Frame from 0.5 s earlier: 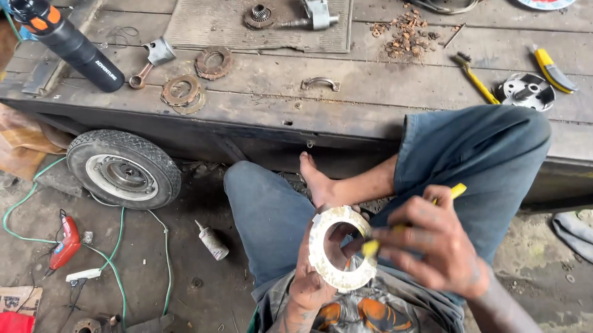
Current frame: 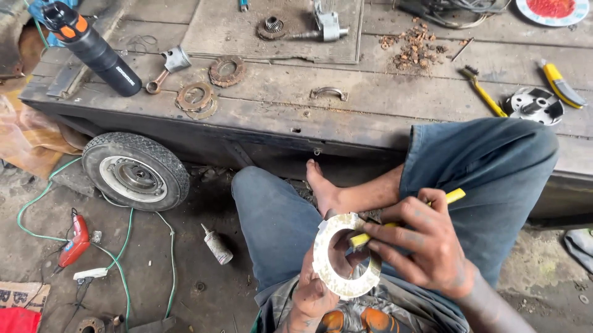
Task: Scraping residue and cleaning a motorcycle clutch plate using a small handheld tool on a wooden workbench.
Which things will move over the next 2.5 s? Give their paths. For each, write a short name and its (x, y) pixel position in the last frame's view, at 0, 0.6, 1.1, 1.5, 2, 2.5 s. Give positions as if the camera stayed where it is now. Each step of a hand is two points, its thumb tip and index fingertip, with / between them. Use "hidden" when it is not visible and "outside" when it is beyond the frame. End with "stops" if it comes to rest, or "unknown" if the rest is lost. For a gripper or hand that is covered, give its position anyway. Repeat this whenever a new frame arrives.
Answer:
metal clutch plate ring: (347, 255) (353, 257) (357, 267) (355, 252) (332, 130) (343, 112)
yellow-handled wire brush: (406, 218) (386, 212) (384, 227) (428, 158) (430, 98) (390, 106)
left hand: (336, 270)/(354, 222) (335, 276)/(354, 222) (338, 272)/(366, 229) (332, 263)/(364, 220) (349, 148)/(326, 107) (358, 133)/(346, 93)
right hand: (376, 238)/(366, 222) (352, 248)/(340, 230) (360, 244)/(350, 229) (401, 165)/(399, 156) (426, 76)/(421, 87) (366, 113)/(364, 110)

